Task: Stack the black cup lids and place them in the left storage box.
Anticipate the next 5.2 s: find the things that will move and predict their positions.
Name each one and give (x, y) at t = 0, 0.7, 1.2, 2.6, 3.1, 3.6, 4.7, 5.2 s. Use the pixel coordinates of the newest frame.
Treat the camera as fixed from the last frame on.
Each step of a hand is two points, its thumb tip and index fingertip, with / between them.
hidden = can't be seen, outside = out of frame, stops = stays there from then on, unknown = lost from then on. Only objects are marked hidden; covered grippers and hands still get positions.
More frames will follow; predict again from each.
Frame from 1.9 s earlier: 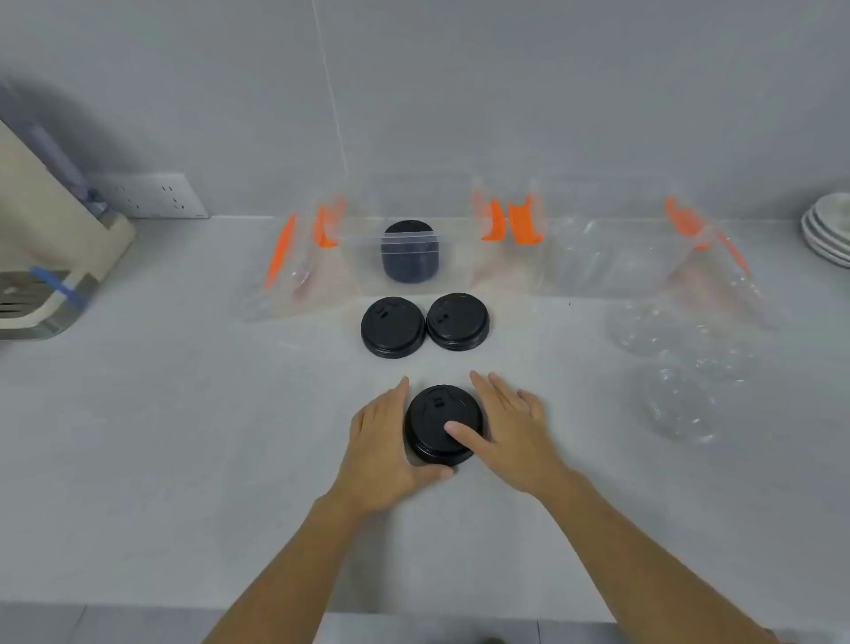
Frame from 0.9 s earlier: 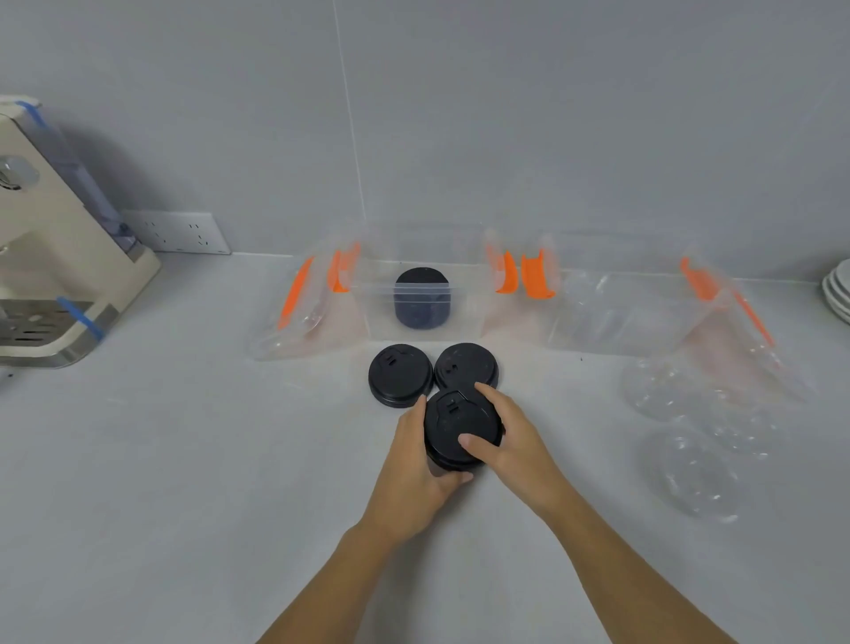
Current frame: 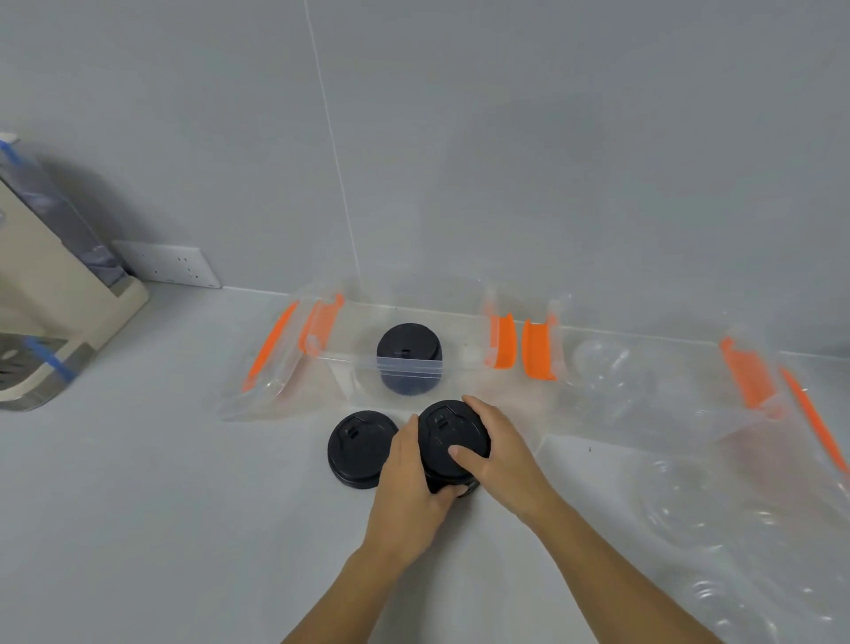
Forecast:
black cup lid: (453, 438) (447, 439) (429, 430) (323, 429) (321, 426) (320, 427) (328, 453) (325, 442)
left hand: (470, 481)/(433, 412) (463, 478)/(424, 411) (446, 476)/(409, 402) (300, 388)/(303, 413) (301, 388)/(301, 405) (306, 392)/(306, 394) (318, 420)/(329, 404) (326, 418)/(328, 400)
right hand: (452, 449)/(460, 398) (443, 450)/(455, 403) (430, 453)/(436, 393) (323, 404)/(336, 386) (319, 402)/(327, 389) (320, 404)/(332, 393) (335, 412)/(332, 402) (327, 410)/(323, 402)

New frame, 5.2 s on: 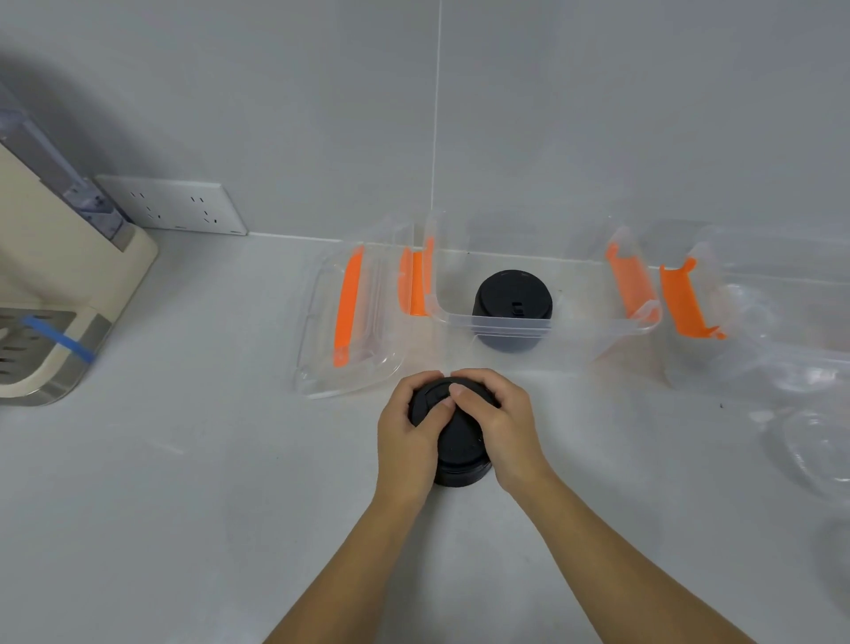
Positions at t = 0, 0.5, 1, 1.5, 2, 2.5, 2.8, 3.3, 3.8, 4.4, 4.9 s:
black cup lid: (454, 425) (458, 434) (461, 427) (510, 396) (565, 200) (532, 231) (520, 259) (517, 275) (525, 284) (521, 275) (516, 269)
left hand: (451, 398)/(446, 375) (462, 404)/(432, 393) (467, 403)/(441, 379) (515, 359)/(483, 345) (581, 151)/(530, 168) (543, 199)/(541, 213) (530, 230)/(530, 242) (533, 247)/(527, 261) (541, 252)/(536, 270) (531, 232)/(522, 248) (575, 168)/(528, 126)
right hand: (449, 388)/(443, 379) (462, 400)/(456, 394) (468, 389)/(461, 386) (532, 352)/(514, 339) (595, 139)/(577, 155) (537, 185)/(525, 211) (525, 217)/(514, 240) (526, 238)/(514, 260) (530, 252)/(514, 267) (541, 231)/(527, 251) (595, 174)/(630, 119)

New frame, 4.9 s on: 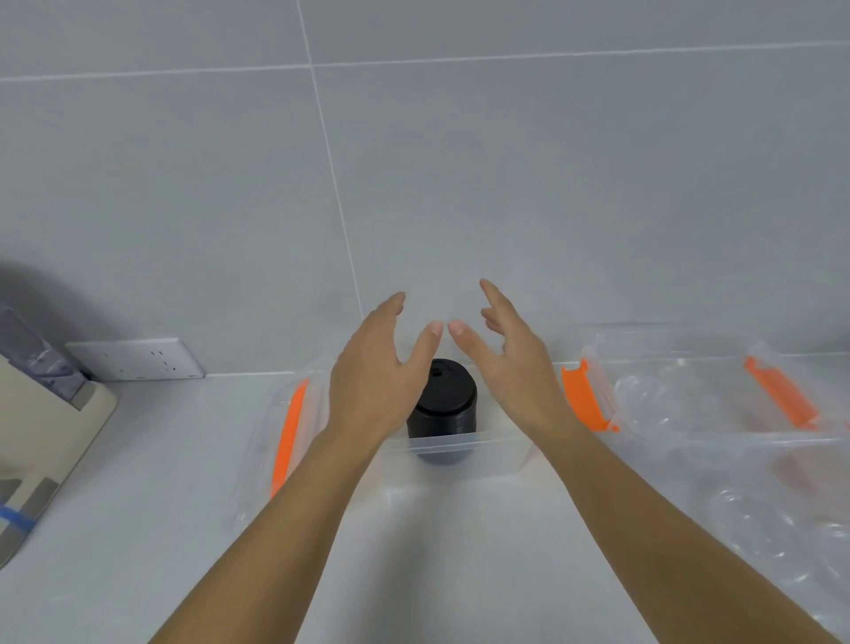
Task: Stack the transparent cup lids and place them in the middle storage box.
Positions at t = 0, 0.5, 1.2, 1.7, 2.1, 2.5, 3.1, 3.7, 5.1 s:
transparent cup lid: outside outside outside outside outside outside outside (849, 565) (723, 521)
left hand: (436, 316)/(405, 285) (562, 451)/(519, 358) outside/(827, 484) outside/(805, 556) outside/(788, 570) outside/(814, 563) outside/(842, 501) outside/(811, 502) (791, 579)/(719, 503)
right hand: (453, 319)/(481, 272) (587, 460)/(631, 341) outside outside outside outside outside outside (732, 505)/(736, 507)

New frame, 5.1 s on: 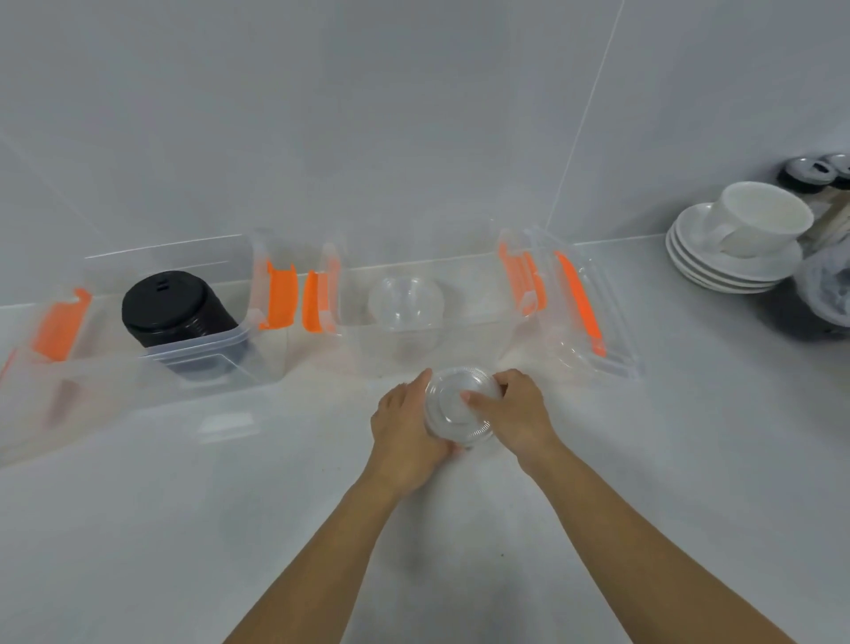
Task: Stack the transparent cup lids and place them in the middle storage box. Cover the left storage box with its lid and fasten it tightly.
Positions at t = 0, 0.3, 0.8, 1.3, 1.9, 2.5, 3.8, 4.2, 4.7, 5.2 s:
transparent cup lid: (461, 405) (463, 408) (453, 414) (437, 401) (430, 248) (404, 273) (412, 296) (404, 291) stops
left hand: (482, 448)/(450, 389) (472, 450)/(455, 396) (444, 411)/(435, 396) (420, 391)/(402, 366) (409, 232)/(391, 227) (389, 263)/(377, 275) (381, 293)/(384, 301) (386, 248)/(362, 240) (307, 211)/(251, 158) (94, 359)/(9, 264)
right hand: (454, 390)/(477, 391) (462, 396)/(481, 384) (453, 406)/(464, 383) (464, 378)/(468, 371) (459, 218)/(471, 219) (419, 248)/(430, 259) (417, 278)/(435, 288) (415, 246)/(440, 250) (384, 241)/(414, 147) (264, 331)/(300, 159)

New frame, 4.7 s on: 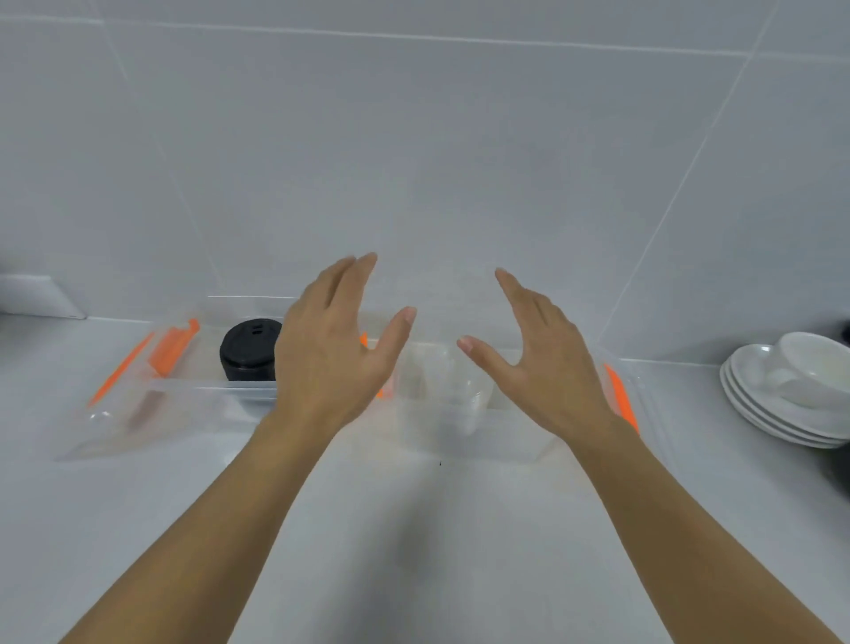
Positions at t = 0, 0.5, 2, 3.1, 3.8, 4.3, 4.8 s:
clear box lid with orange handle: (121, 370) (121, 370) (121, 370) (120, 376) (60, 308) (148, 272) (209, 276)
left hand: (409, 304)/(371, 254) (235, 391)/(195, 307) (54, 328)/(56, 302) (161, 307)/(175, 303) (51, 251)/(70, 252) (79, 267)/(87, 249) (128, 271)/(137, 261)
right hand: (461, 335)/(497, 264) (365, 395)/(420, 271) (26, 443)/(107, 420) (88, 413)/(87, 416) (44, 279)/(46, 302) (201, 200)/(214, 235) (272, 231)/(311, 228)

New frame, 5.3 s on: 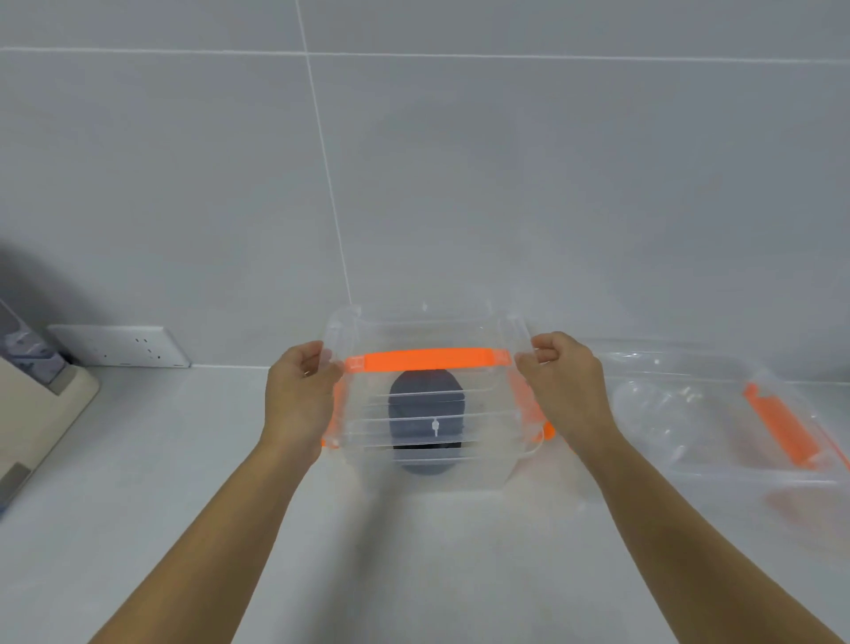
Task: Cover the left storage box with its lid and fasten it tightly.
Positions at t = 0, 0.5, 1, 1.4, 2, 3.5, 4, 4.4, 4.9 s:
clear box lid with orange handle: (428, 363) (433, 379) (433, 384) (431, 386) (423, 389) (414, 388) (419, 388) (418, 387) (405, 389)
left hand: (334, 356)/(330, 340) (345, 371)/(350, 391) (345, 358)/(344, 396) (343, 368)/(347, 378) (342, 374)/(307, 363) (314, 348)/(339, 368) (315, 344)/(338, 380) (321, 343)/(336, 383) (349, 349)/(314, 300)
right hand: (523, 351)/(531, 334) (523, 369)/(529, 370) (524, 372)/(528, 374) (521, 376)/(529, 397) (501, 377)/(517, 368) (509, 343)/(488, 365) (500, 337)/(491, 370) (504, 335)/(508, 376) (485, 350)/(536, 283)

